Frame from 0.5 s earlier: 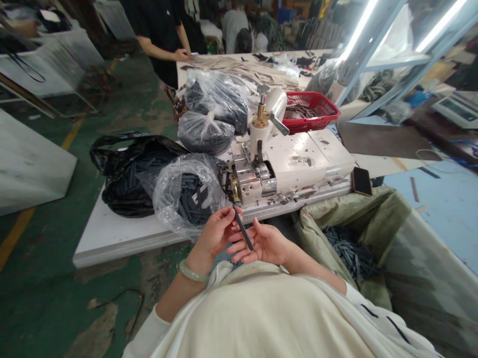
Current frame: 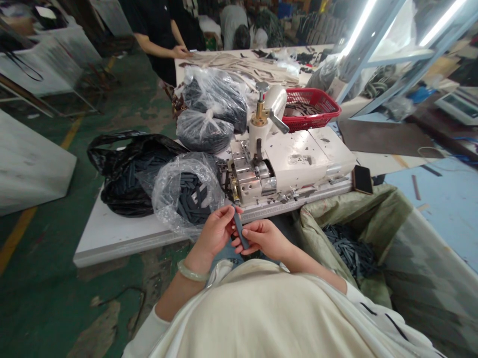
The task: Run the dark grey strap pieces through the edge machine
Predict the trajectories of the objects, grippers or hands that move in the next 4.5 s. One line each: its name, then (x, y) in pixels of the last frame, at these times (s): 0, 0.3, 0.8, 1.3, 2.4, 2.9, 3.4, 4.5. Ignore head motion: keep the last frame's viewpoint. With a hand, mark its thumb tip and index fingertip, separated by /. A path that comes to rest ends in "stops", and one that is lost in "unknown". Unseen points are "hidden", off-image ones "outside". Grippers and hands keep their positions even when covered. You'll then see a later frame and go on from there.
dark grey strap piece: (240, 230) (242, 230) (249, 202) (257, 179) hidden hidden hidden hidden
bunch of dark grey straps: hidden hidden hidden hidden hidden (198, 186) (179, 190) (201, 239)
left hand: (236, 208)/(241, 211) (238, 207)/(242, 211) (234, 205)/(240, 204) (225, 206)/(231, 207) unknown
right hand: (241, 232)/(234, 236) (245, 228)/(236, 234) (251, 204)/(250, 214) (258, 182)/(260, 190) unknown

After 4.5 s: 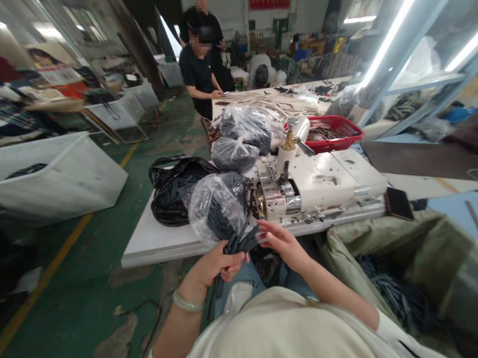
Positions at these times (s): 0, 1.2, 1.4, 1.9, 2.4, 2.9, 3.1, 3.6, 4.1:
bunch of dark grey straps: (235, 249) (258, 263) (257, 261) (255, 262) (262, 258) (245, 248) (240, 246) (234, 245) (246, 247)
dark grey strap piece: hidden (285, 257) (285, 258) (286, 259) (287, 250) (285, 215) (286, 201) (284, 193) hidden
left hand: (246, 254)/(246, 261) (274, 271)/(273, 274) (272, 271)/(270, 273) (269, 269)/(266, 267) (276, 265)/(271, 263) (257, 250)/(258, 251) (252, 249)/(253, 250) (247, 249)/(247, 250) (259, 251)/(261, 252)
right hand: (267, 238)/(259, 229) (290, 261)/(287, 254) (290, 260)/(287, 253) (291, 259)/(290, 251) (287, 250)/(283, 254) (287, 215)/(282, 224) (288, 203)/(285, 212) (289, 195)/(288, 203) (402, 255)/(379, 241)

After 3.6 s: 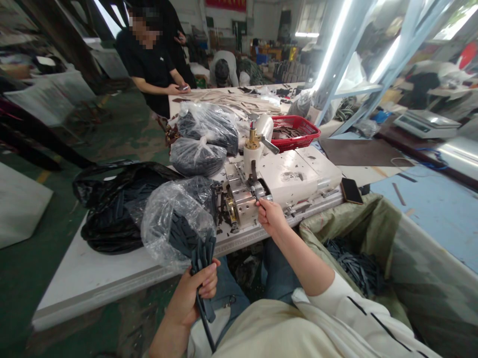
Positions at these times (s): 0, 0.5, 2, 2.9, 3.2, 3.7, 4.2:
bunch of dark grey straps: (202, 265) (217, 263) (227, 271) (224, 259) (223, 257) (223, 254) (212, 253)
dark grey strap piece: hidden hidden (263, 275) (257, 271) (255, 277) (252, 274) (257, 203)
left hand: (217, 266)/(218, 266) (231, 266)/(234, 265) (246, 265)/(234, 274) (242, 258)/(240, 257) (241, 253)/(236, 258) (239, 251)/(234, 257) (231, 250)/(228, 252)
right hand: (259, 197)/(259, 205) (360, 238)/(342, 228) (272, 286)/(267, 271) (251, 265)/(247, 279) (249, 269)/(238, 280) (247, 266)/(241, 278) (256, 203)/(259, 212)

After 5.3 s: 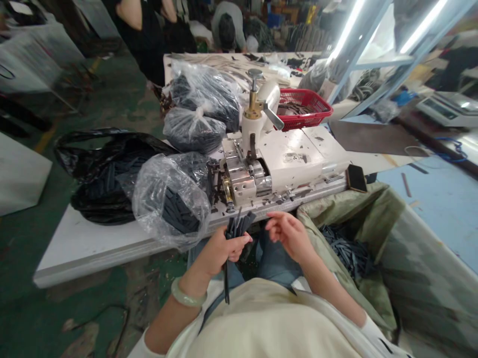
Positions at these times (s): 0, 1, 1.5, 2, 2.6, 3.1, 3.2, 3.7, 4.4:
bunch of dark grey straps: (235, 233) (221, 243) (217, 245) (213, 239) (208, 234) (200, 233) (200, 234) (214, 237) (218, 242)
dark grey strap piece: hidden (257, 235) (256, 237) (254, 251) (244, 220) (253, 178) (252, 178) hidden hidden
left hand: (251, 239)/(248, 241) (242, 243)/(239, 248) (238, 246)/(234, 250) (235, 241)/(230, 241) (231, 233)/(228, 236) (222, 232)/(222, 236) (221, 232)/(221, 236) (234, 235)/(233, 240) (238, 243)/(240, 246)
right hand: (286, 217)/(278, 220) (280, 219)/(272, 232) (278, 229)/(262, 228) (266, 257)/(257, 245) (248, 220)/(246, 231) (253, 177)/(253, 187) (252, 176)/(252, 186) (371, 212)/(352, 203) (270, 212)/(269, 219)

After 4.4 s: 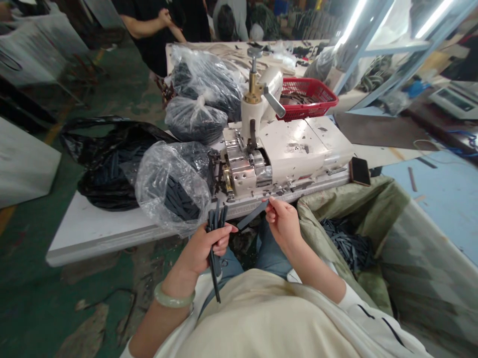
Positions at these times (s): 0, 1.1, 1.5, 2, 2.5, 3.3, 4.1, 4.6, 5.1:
bunch of dark grey straps: (216, 227) (224, 232) (225, 228) (216, 224) (212, 223) (217, 237) (218, 234) (213, 228) (214, 228)
dark grey strap piece: (252, 216) (253, 214) (252, 212) (253, 175) (282, 172) hidden hidden hidden hidden
dark grey strap piece: hidden hidden hidden hidden hidden (253, 217) (255, 220) (243, 226) (248, 244)
left hand: (235, 228)/(238, 231) (244, 234)/(240, 232) (244, 231)/(239, 233) (232, 225)/(235, 226) (228, 224)/(232, 224) (236, 236)/(241, 238) (238, 234)/(237, 240) (232, 223)/(233, 228) (235, 226)/(233, 230)
right hand: (268, 199)/(266, 206) (255, 208)/(252, 211) (256, 213)/(247, 213) (252, 171)/(252, 182) (292, 168)/(288, 176) (269, 203)/(268, 222) (262, 222)/(261, 203) (252, 227)/(245, 237) (251, 240)/(242, 253)

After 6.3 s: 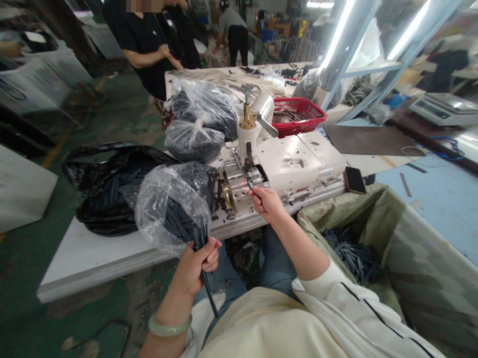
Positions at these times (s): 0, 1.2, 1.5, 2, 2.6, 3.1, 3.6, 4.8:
bunch of dark grey straps: (201, 244) (217, 268) (218, 267) (220, 264) (223, 260) (211, 253) (208, 252) (215, 273)
dark grey strap piece: hidden (246, 247) (247, 249) (253, 247) (252, 243) (248, 187) (321, 198) hidden
left hand: (217, 239)/(220, 247) (238, 265)/(243, 271) (233, 260)/(244, 269) (240, 263)/(236, 270) (242, 259)/(242, 265) (231, 250)/(232, 256) (228, 250)/(230, 255) (239, 265)/(235, 271)
right hand: (252, 185)/(252, 194) (256, 229)/(250, 237) (264, 225)/(259, 232) (256, 249)/(252, 243) (255, 237)/(250, 242) (247, 187)/(249, 197) (285, 182)/(279, 188) (257, 230)/(252, 231)

